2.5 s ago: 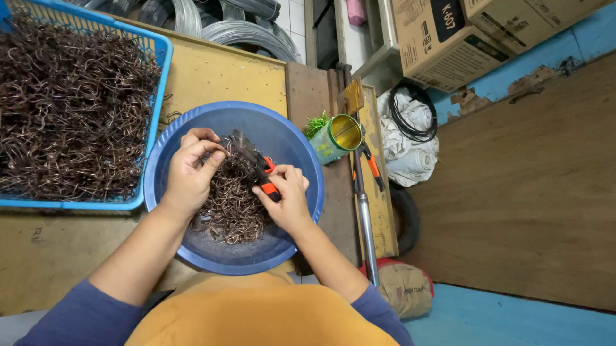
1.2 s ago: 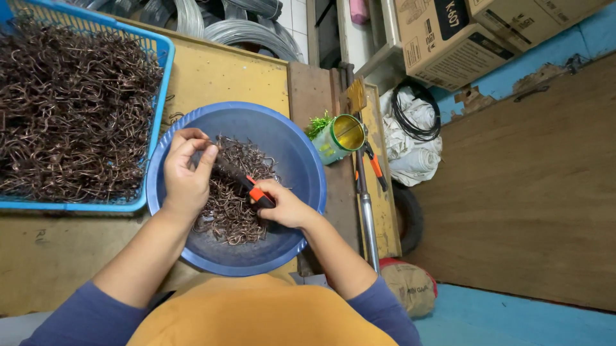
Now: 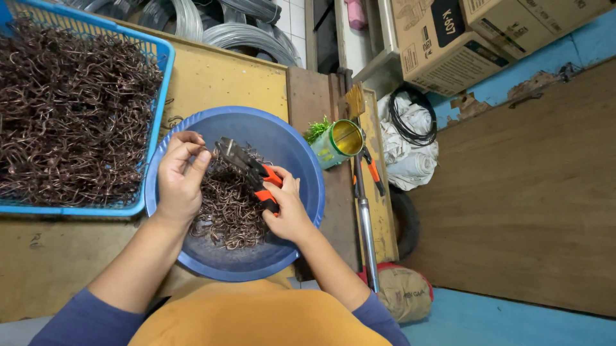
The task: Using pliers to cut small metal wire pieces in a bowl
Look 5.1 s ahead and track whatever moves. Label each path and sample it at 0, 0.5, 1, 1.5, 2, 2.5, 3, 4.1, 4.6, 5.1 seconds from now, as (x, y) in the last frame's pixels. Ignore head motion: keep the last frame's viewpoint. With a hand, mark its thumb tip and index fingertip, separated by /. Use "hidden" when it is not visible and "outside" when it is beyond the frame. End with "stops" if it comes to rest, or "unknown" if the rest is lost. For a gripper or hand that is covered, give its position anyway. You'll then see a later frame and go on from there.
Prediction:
left hand: (207, 151)/(210, 161) (212, 152)/(215, 160) (216, 153)/(220, 158) (216, 153)/(220, 161) (212, 147)/(212, 152) (219, 150)/(214, 155) (215, 148)/(215, 154) (217, 150)/(219, 156) (217, 150)/(219, 157) (222, 153)/(222, 161)
right hand: (266, 212)/(258, 190) (266, 209)/(258, 189) (268, 210)/(273, 164) (266, 216)/(266, 172) (262, 213)/(258, 200) (265, 211)/(255, 197) (264, 217)/(260, 204) (267, 212)/(263, 200) (264, 208)/(262, 193) (263, 210)/(263, 172)

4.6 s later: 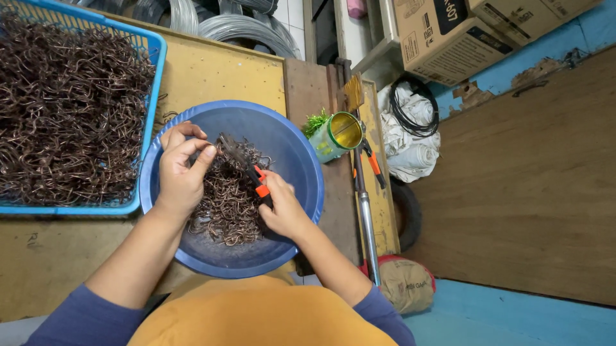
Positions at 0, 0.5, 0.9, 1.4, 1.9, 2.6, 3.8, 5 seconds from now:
orange and black cutting pliers: (251, 171) (252, 173) (251, 175) (251, 176) (250, 176) (285, 168) (259, 178) (263, 175)
small bent copper wire piece: (216, 145) (218, 146) (219, 147) (219, 147) (216, 145) (193, 137) hidden hidden
left hand: (214, 147)/(216, 154) (219, 150)/(218, 158) (219, 151)/(220, 156) (220, 152)/(221, 158) (217, 150)/(218, 155) (188, 139)/(200, 143) (124, 120)/(94, 99) (102, 121)/(80, 105)
right hand: (263, 205)/(261, 189) (262, 206)/(262, 168) (258, 206)/(259, 171) (261, 204)/(261, 187) (256, 202)/(263, 192) (275, 193)/(275, 185) (259, 195)/(278, 156) (265, 192)/(280, 156)

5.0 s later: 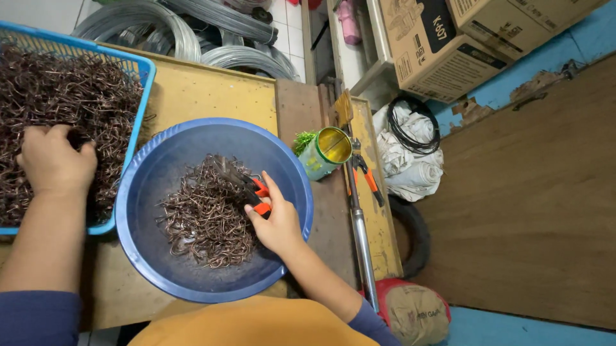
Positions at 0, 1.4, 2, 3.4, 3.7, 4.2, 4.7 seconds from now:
orange and black cutting pliers: (246, 190) (253, 183) (258, 181) (250, 186) (250, 186) (248, 186) (245, 191)
small bent copper wire piece: hidden (183, 141) (214, 166) (220, 150) (223, 156) stops
left hand: (91, 142)/(71, 127) (178, 151)/(182, 130) (215, 170)/(215, 166) (218, 156)/(220, 158) (220, 158)/(218, 159) (225, 162)/(222, 163) (222, 162)/(223, 161)
right hand: (248, 208)/(264, 172) (253, 203)/(266, 174) (254, 199)/(257, 201) stops

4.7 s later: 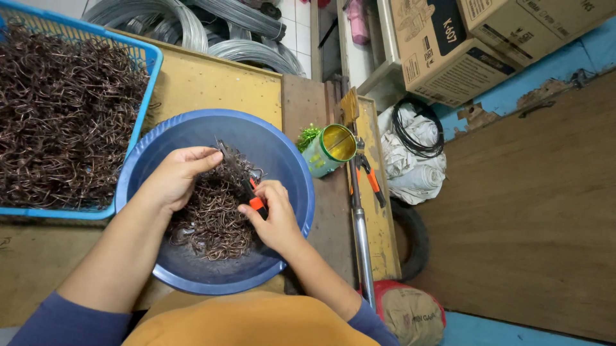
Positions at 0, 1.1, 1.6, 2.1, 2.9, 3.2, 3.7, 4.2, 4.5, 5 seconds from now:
orange and black cutting pliers: (244, 185) (249, 184) (249, 185) (249, 184) (246, 185) (243, 182) (240, 179) (239, 177) (239, 178) (242, 172)
left hand: (223, 154)/(224, 153) (227, 155)/(229, 155) (225, 153)/(227, 154) (229, 153)/(226, 153) (222, 153)/(223, 152) (217, 150)/(218, 148) (212, 150)/(213, 147) (209, 150)/(209, 148) stops
right hand: (241, 207)/(256, 199) (241, 210)/(253, 205) (248, 213)/(248, 179) (252, 216)/(247, 193) (237, 220)/(240, 196) (236, 216)/(236, 202) (238, 209)/(234, 204) (239, 201)/(243, 202) (236, 200)/(244, 206) (234, 205)/(237, 200)

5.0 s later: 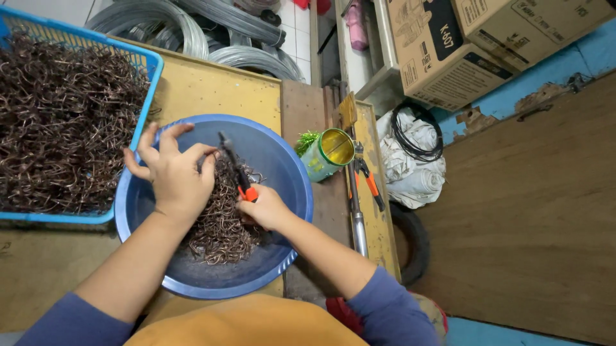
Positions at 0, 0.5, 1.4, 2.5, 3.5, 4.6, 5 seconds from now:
orange and black cutting pliers: (242, 177) (257, 171) (239, 174) (243, 179) (246, 165) (255, 172) (252, 175)
small bent copper wire piece: hidden hidden hidden hidden (65, 124) (214, 183) (209, 167)
left hand: (210, 158)/(209, 156) (220, 202)/(228, 189) (94, 157)/(80, 146) (89, 129)/(70, 138) (56, 122)/(66, 119) (212, 183)/(202, 188) (212, 171)/(205, 173)
right hand: (233, 209)/(236, 205) (248, 202)/(248, 195) (240, 189)/(245, 165) (257, 161)/(268, 153) (248, 173)/(265, 183) (244, 197)/(252, 188) (255, 200)/(254, 187)

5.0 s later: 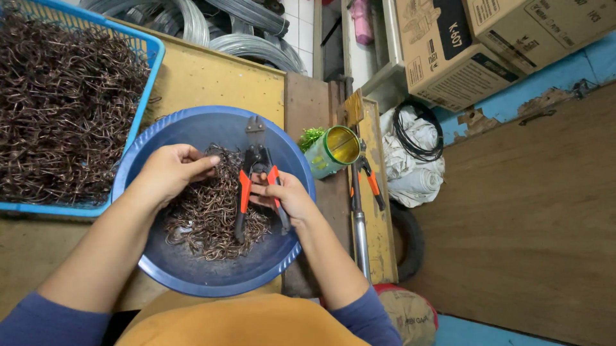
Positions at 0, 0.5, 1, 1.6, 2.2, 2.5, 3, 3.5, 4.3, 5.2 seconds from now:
orange and black cutting pliers: (258, 167) (252, 169) (249, 169) (254, 167) (242, 171) (242, 169) (241, 168) (244, 170) (246, 172) (240, 176)
small bent copper wire piece: (215, 158) (212, 162) (210, 167) (205, 128) (200, 130) (199, 132) (198, 132) (201, 133) (209, 134) (212, 149)
left hand: (218, 161)/(210, 163) (207, 193)/(198, 193) (206, 170)/(205, 170) (190, 140)/(197, 141) (183, 134)/(194, 134) (182, 134)/(188, 140) (181, 133)/(182, 144) (184, 137)/(185, 149) (198, 146)/(204, 147) (212, 153)/(210, 151)
right hand: (260, 193)/(259, 179) (262, 195)/(258, 181) (254, 207)/(251, 193) (250, 207)/(248, 190) (245, 214)/(248, 197) (248, 210)/(251, 194) (248, 211)/(251, 193) (250, 210)/(255, 194) (254, 210)/(255, 163) (235, 206)/(246, 178)

